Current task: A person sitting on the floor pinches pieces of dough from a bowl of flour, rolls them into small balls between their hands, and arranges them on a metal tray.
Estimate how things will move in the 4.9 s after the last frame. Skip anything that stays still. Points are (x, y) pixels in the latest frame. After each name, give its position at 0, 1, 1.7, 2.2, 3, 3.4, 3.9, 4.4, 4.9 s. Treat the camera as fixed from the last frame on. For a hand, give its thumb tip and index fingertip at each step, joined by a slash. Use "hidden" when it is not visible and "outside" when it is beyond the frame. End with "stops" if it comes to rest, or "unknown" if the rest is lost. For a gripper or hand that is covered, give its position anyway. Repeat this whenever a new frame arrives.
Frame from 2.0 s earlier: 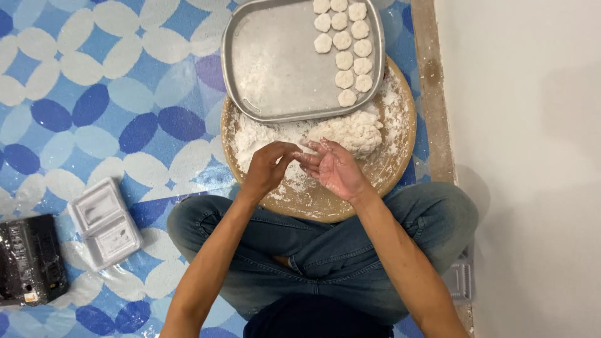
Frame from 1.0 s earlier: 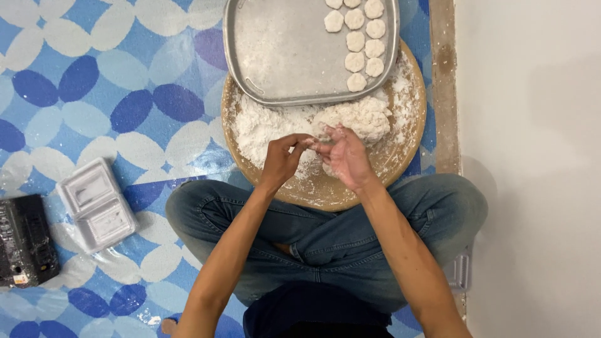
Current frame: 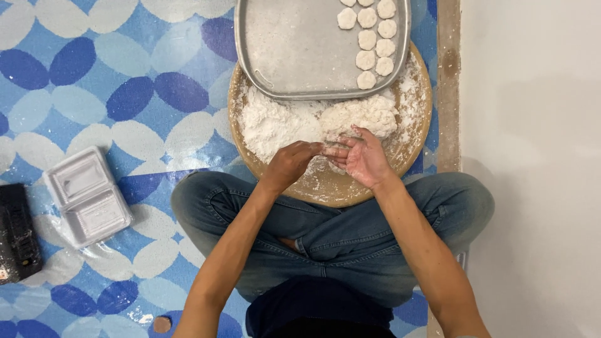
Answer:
left hand: (311, 149)/(321, 149) (315, 160)/(318, 155) (307, 146)/(313, 140) (320, 162)/(321, 151) (314, 157)/(315, 153) (310, 155)/(313, 149) (319, 166)/(319, 148) (310, 143)/(316, 144) (314, 150)/(316, 153)
right hand: (358, 124)/(336, 138) (348, 134)/(328, 141) (323, 158)/(322, 152) (340, 138)/(324, 154) (325, 150)/(321, 154) (323, 157)/(324, 156) (328, 157)/(324, 154) (324, 165)/(323, 163) (331, 145)/(329, 158)

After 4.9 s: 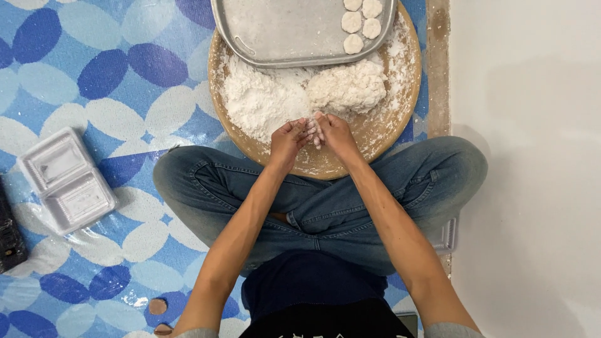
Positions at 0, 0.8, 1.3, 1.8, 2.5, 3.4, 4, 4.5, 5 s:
left hand: (302, 120)/(304, 124) (317, 129)/(312, 122) (307, 129)/(309, 120) (287, 115)/(300, 108) (303, 120)/(329, 114) (306, 119)/(318, 122) (307, 117)/(312, 121) (320, 122)/(324, 122) (316, 131)/(311, 126)
right hand: (319, 114)/(317, 127) (317, 136)/(311, 128) (304, 120)/(304, 118) (303, 116)/(308, 104) (328, 111)/(339, 97) (309, 143)/(317, 123) (313, 153)/(304, 141) (307, 160)/(318, 155) (325, 149)/(326, 141)

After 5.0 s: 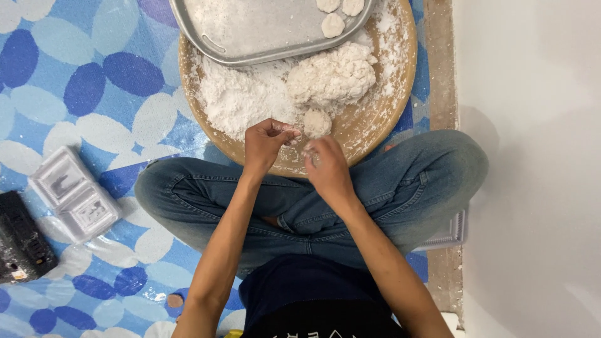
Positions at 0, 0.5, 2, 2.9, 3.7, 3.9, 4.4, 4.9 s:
lump of dough: (316, 123) (316, 123) (316, 123) (311, 127) (309, 129) (317, 128) (303, 124) (298, 133)
left hand: (296, 134)/(291, 128) (288, 138)/(294, 129) (297, 134)/(298, 136) (292, 136)/(293, 131) (281, 135)/(284, 130) (293, 141)/(289, 134) (305, 147)/(289, 120) (302, 150)/(276, 105)
right hand: (306, 155)/(306, 147) (308, 140)/(314, 134) (302, 147)/(304, 139) (306, 141)/(318, 118) (301, 142)/(311, 117) (314, 140)/(320, 114) (312, 142)/(304, 125) (299, 135)/(302, 118)

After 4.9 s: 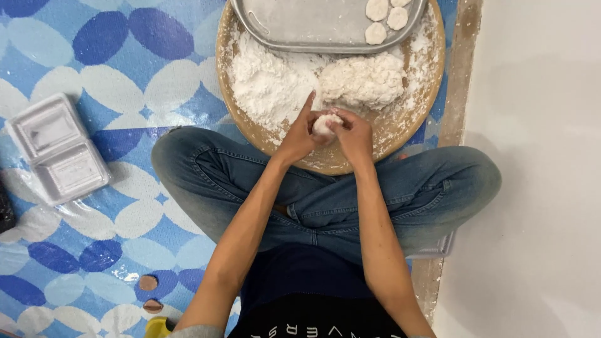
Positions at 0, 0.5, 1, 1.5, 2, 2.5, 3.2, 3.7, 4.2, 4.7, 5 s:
lump of dough: (326, 125) (322, 119) (319, 121) (325, 117) (314, 117) (317, 125) (361, 101) (360, 121) stops
small piece of dough: hidden hidden hidden hidden hidden hidden (321, 114) (348, 109) (348, 109) (330, 117) (321, 114)
left hand: (331, 140)/(313, 93) (334, 137)/(318, 97) (329, 139)/(326, 108) (324, 127)/(319, 109) (318, 125)/(318, 106) (329, 134)/(324, 118) (334, 126)/(325, 97) (323, 109)/(326, 104) (311, 114)/(321, 103) (284, 99)/(288, 91) (311, 126)/(311, 103)
right hand: (329, 125)/(334, 111) (336, 117)/(353, 99) (323, 133)/(331, 112) (346, 117)/(353, 110) (343, 139)/(371, 90) (329, 132)/(332, 119) (369, 116)/(376, 90) (339, 140)/(335, 94) (312, 143)/(312, 109) (311, 140)/(327, 109) (322, 145)/(310, 119)

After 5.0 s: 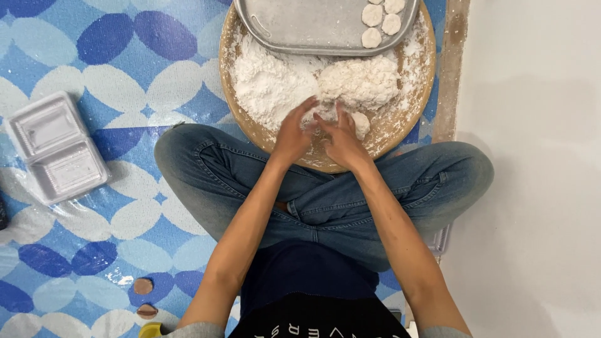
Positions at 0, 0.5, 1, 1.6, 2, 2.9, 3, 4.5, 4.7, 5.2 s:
small piece of dough: (324, 113) (327, 112) (331, 111) (336, 110) stops
left hand: (317, 123)/(317, 101) (318, 123)/(317, 98) (300, 96)/(308, 91) (277, 95)/(279, 89) (315, 125)/(319, 124) (316, 131)/(316, 97) (317, 130)/(308, 90) (284, 96)/(281, 91) (286, 98)/(284, 92) (297, 109)/(298, 96)
right hand: (326, 142)/(314, 117) (335, 138)/(321, 102) (338, 130)/(332, 107) (305, 144)/(324, 121) (309, 154)/(310, 146) (329, 138)/(332, 115) (320, 144)/(314, 117) (320, 152)/(317, 138) (317, 149)/(317, 138) (303, 157)/(311, 134)

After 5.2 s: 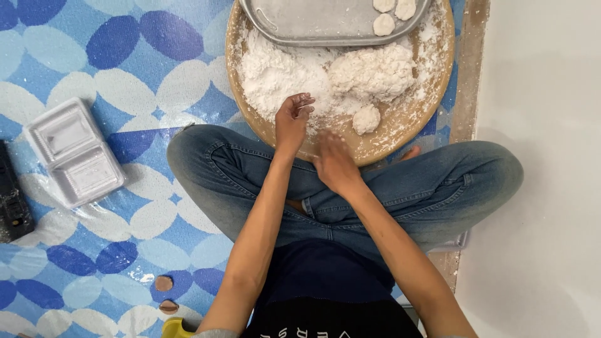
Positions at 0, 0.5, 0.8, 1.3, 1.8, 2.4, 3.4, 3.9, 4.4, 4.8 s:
left hand: (307, 109)/(308, 95) (290, 98)/(286, 87) (282, 100)/(277, 88) (309, 110)/(315, 97) (350, 150)/(346, 123) (339, 136)/(350, 117) (341, 112)/(343, 105) (324, 109)/(319, 100) (320, 111)/(314, 101) (311, 104)/(314, 104)
right hand: (315, 157)/(322, 133) (311, 150)/(318, 124) (305, 150)/(311, 127) (328, 151)/(331, 123) (359, 125)/(355, 120) (353, 142)/(352, 108) (350, 121)/(355, 100) (342, 129)/(333, 118) (338, 136)/(333, 113) (325, 152)/(316, 127)

